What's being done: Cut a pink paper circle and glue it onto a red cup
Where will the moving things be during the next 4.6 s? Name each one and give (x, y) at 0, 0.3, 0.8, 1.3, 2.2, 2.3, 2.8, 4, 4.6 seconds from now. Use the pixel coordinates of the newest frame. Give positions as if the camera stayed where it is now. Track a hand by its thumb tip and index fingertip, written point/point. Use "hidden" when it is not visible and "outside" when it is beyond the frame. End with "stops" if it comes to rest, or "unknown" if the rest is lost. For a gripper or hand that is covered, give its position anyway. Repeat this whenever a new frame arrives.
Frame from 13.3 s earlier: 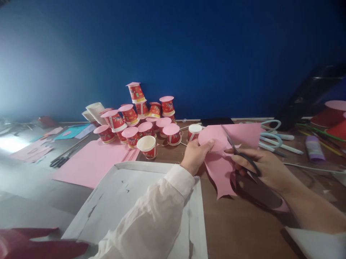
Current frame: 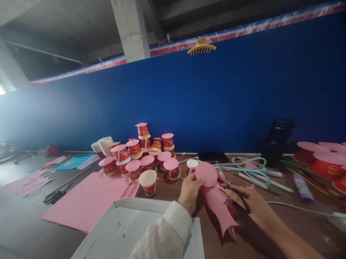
left hand: (209, 177)/(205, 175) (206, 171)/(204, 174) (210, 172)/(203, 180) stops

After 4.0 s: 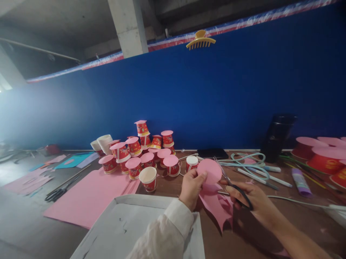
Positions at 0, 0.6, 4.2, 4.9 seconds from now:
pink paper circle: (209, 171) (209, 171) (200, 163) (197, 167)
left hand: (210, 170)/(204, 178) (209, 169)/(203, 177) (203, 168)/(198, 169) (203, 170)/(197, 168)

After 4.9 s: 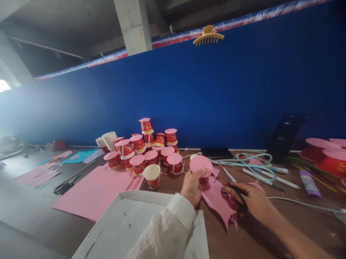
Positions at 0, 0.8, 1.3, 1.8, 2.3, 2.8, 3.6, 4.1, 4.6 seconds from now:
pink paper circle: (201, 165) (202, 165) (201, 165) (202, 166) (205, 168) (208, 170) stops
left hand: (208, 168)/(201, 167) (209, 168)/(202, 168) (208, 166)/(200, 170) (207, 170)/(207, 170) (212, 170)/(209, 172) (217, 173)/(211, 173) stops

